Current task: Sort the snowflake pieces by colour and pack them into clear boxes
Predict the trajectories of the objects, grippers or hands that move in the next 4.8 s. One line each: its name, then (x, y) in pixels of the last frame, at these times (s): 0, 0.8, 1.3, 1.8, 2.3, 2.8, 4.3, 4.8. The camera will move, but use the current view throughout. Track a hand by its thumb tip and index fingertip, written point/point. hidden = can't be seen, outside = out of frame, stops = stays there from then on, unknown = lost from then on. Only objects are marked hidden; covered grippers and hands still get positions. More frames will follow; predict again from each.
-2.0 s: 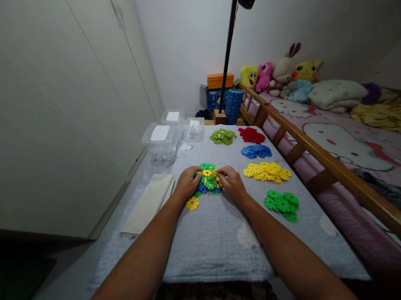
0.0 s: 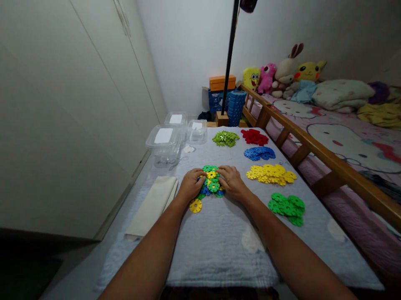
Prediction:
yellow snowflake piece: (212, 175) (212, 176) (238, 168) (279, 168) (281, 169) hidden hidden hidden
left hand: (204, 177)/(208, 177) (204, 177)/(207, 176) (204, 177)/(207, 176) (204, 177)/(207, 176) (204, 177)/(207, 176) (204, 177)/(207, 176) (214, 190)/(210, 173) (212, 188)/(209, 173)
right hand: (219, 179)/(214, 172) (217, 176)/(214, 178) (241, 164)/(238, 165) (281, 165)/(278, 165) (284, 168)/(280, 168) (265, 163)/(261, 161) (224, 184)/(217, 181) (226, 176)/(222, 176)

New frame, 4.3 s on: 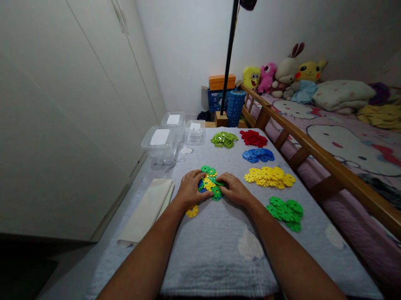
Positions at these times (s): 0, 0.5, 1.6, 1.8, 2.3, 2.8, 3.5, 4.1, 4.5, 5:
green snowflake piece: (219, 182) (223, 181) (271, 179) (284, 195) (291, 206) hidden hidden hidden hidden hidden
green snowflake piece: (216, 193) (216, 193) (216, 193) (216, 193) (216, 193) (216, 193) (236, 193) (262, 198) (279, 211) hidden
left hand: (211, 193)/(207, 175) (210, 190)/(207, 175) (205, 182)/(206, 175) (204, 182)/(206, 175) (205, 183)/(206, 176) (204, 182)/(206, 176) (202, 176)/(204, 172) (197, 174)/(199, 172) stops
right hand: (222, 187)/(215, 184) (224, 178)/(220, 178) (274, 178)/(268, 173) (288, 193)/(284, 191) (294, 204)/(289, 201) (229, 200)/(225, 193) (226, 193)/(227, 185) (251, 196)/(251, 189) (270, 209)/(268, 199) (224, 194)/(224, 183)

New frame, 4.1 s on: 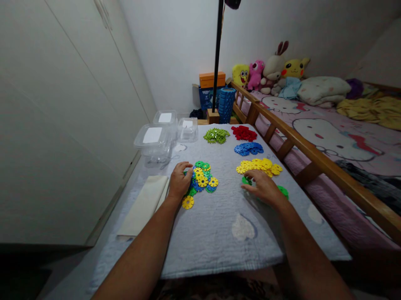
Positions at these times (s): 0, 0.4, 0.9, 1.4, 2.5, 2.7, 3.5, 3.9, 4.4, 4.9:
green snowflake piece: (247, 181) (262, 192) hidden hidden hidden hidden hidden hidden hidden hidden
yellow snowflake piece: (188, 203) (188, 203) (188, 203) (188, 203) (188, 203) (188, 203) (188, 200) (198, 179) (202, 179) (201, 185)
right hand: (242, 185)/(242, 179) (259, 196)/(258, 187) (217, 185)/(217, 176) (217, 180)/(215, 173) (215, 180)/(214, 169) (202, 192)/(200, 175) (186, 215)/(182, 208) (198, 188)/(193, 185) (208, 182)/(206, 172) (210, 177)/(205, 174)

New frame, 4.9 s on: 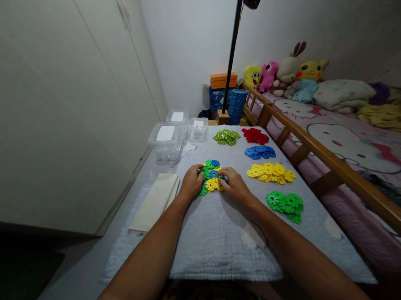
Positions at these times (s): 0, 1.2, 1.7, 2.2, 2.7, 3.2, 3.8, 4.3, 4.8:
blue snowflake piece: (215, 163) (255, 146) hidden hidden hidden hidden hidden hidden hidden
blue snowflake piece: (214, 174) (214, 174) (214, 174) (213, 174) (222, 163) (258, 149) hidden hidden hidden
right hand: (220, 179)/(216, 176) (259, 146)/(258, 145) (256, 148)/(254, 147) (215, 175)/(213, 172) (225, 162)/(226, 163) (259, 147)/(261, 145) (242, 156)/(240, 155) (215, 180)/(213, 173) (220, 173)/(218, 173)

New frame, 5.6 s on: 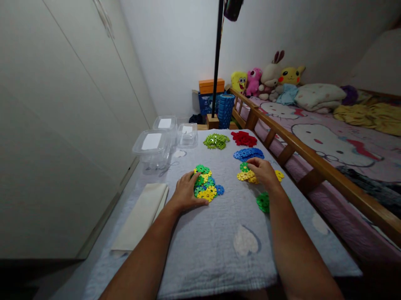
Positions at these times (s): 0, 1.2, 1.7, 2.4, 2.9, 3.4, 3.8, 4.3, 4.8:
yellow snowflake piece: (211, 192) (211, 192) (210, 191) (247, 175) (251, 173) hidden hidden hidden hidden
yellow snowflake piece: hidden hidden hidden (214, 187) (214, 187) (214, 187) (213, 187) (215, 188) (259, 171)
left hand: (207, 203)/(201, 173) (190, 174)/(194, 171) (186, 172)/(191, 170) (189, 173)/(192, 171) (191, 174)/(193, 173) (192, 175)/(193, 173) (195, 179)/(193, 173) (195, 182)/(196, 177) (202, 189)/(200, 178)
right hand: (247, 164)/(246, 164) (251, 189)/(248, 188) (211, 196)/(209, 192) (249, 177)/(246, 173) (249, 177)/(250, 170) (230, 183)/(225, 178) (213, 192)/(212, 184) (220, 188)/(215, 184) (261, 171)/(258, 170)

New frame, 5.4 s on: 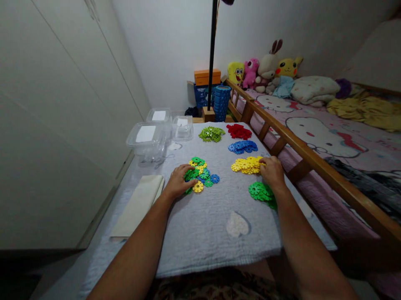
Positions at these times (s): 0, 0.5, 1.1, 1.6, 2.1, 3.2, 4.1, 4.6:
green snowflake piece: hidden hidden (197, 166) (208, 166) (262, 181) hidden hidden hidden
green snowflake piece: hidden hidden hidden hidden (210, 178) (210, 178) (212, 179) (227, 169)
left hand: (196, 180)/(195, 170) (198, 185)/(195, 166) (200, 198)/(192, 165) (200, 191)/(195, 164) stops
right hand: (263, 165)/(258, 163) (212, 175)/(209, 172) (197, 167)/(193, 163) (209, 171)/(205, 163) (261, 184)/(256, 177) (213, 184)/(211, 173) (211, 183)/(210, 177) (228, 171)/(225, 165)

